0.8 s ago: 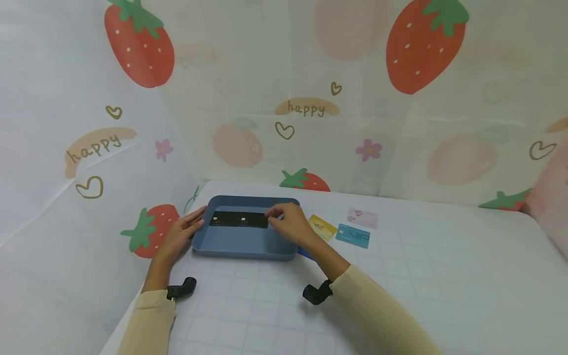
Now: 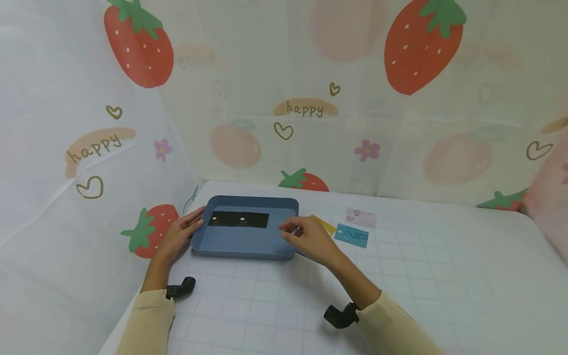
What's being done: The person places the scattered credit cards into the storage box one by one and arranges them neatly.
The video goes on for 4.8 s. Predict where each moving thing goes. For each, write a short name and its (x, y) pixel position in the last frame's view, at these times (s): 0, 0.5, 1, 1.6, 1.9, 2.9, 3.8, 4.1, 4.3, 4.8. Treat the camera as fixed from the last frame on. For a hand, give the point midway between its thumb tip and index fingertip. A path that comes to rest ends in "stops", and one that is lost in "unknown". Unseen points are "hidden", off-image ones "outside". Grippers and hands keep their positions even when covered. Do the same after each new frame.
right hand: (277, 228) (289, 234) (301, 237) (312, 238) (316, 240) (315, 248) (315, 247) (315, 248) (316, 246) (320, 241)

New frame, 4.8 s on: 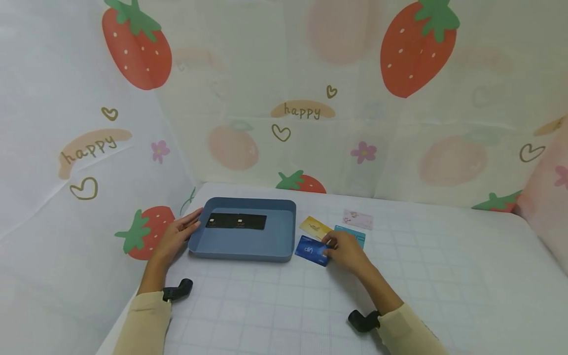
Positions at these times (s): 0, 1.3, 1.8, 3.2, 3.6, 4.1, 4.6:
dark blue credit card: (313, 250) (316, 239) (313, 229) (280, 216) (272, 216) (265, 218) (263, 219)
right hand: (317, 243) (322, 230) (317, 220) (286, 207) (277, 207) (271, 208) (269, 210)

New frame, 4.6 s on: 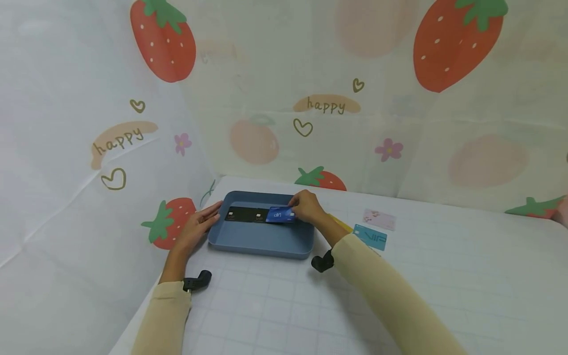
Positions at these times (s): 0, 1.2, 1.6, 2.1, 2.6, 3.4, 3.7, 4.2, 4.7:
right hand: (288, 206) (287, 207) (288, 207) (290, 209) (292, 202) (307, 213) (316, 220) (339, 226) (353, 226)

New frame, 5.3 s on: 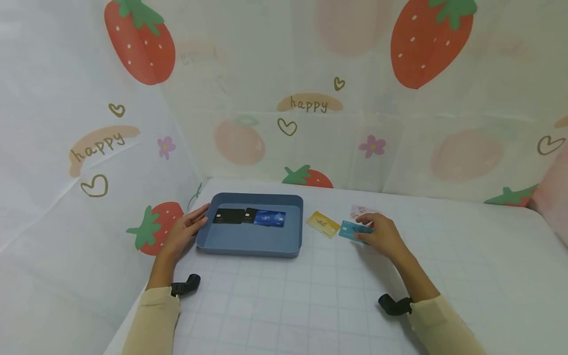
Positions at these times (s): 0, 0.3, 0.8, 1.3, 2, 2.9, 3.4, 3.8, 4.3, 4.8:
teal VIP card: (355, 233) (355, 233) (357, 233) (358, 233) (359, 233) (359, 235) (360, 233) (352, 228) (332, 223) (308, 221)
right hand: (348, 225) (350, 226) (353, 228) (356, 229) (357, 230) (359, 228) (362, 224) (355, 219) (335, 213) (313, 209)

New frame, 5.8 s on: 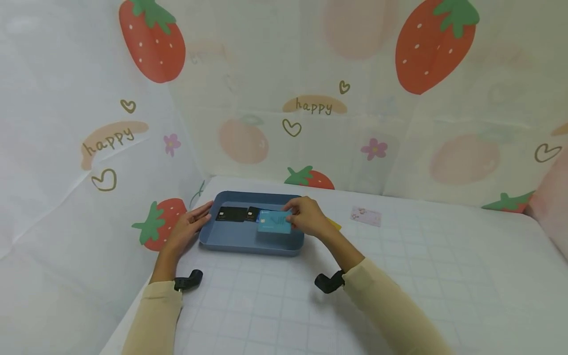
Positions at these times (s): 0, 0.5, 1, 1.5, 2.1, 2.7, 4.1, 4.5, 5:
teal VIP card: (275, 222) (258, 224) (244, 228) (237, 231) (230, 230) (224, 231) stops
right hand: (282, 213) (266, 215) (252, 219) (245, 223) (240, 222) (234, 223) (233, 220) (243, 218) (258, 218)

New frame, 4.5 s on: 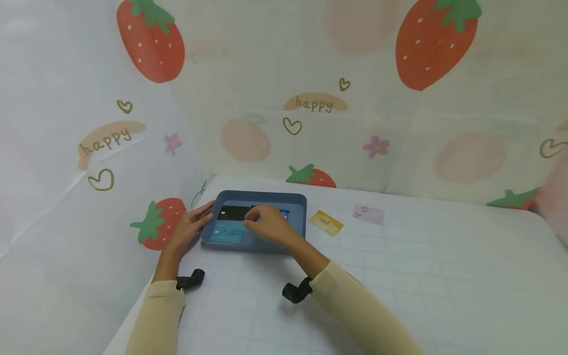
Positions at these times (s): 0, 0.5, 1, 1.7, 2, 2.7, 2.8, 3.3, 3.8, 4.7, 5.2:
right hand: (243, 218) (258, 218) (279, 220) (305, 212) (313, 210) (326, 217) (327, 217) (327, 222) (327, 223) (330, 222) (331, 220)

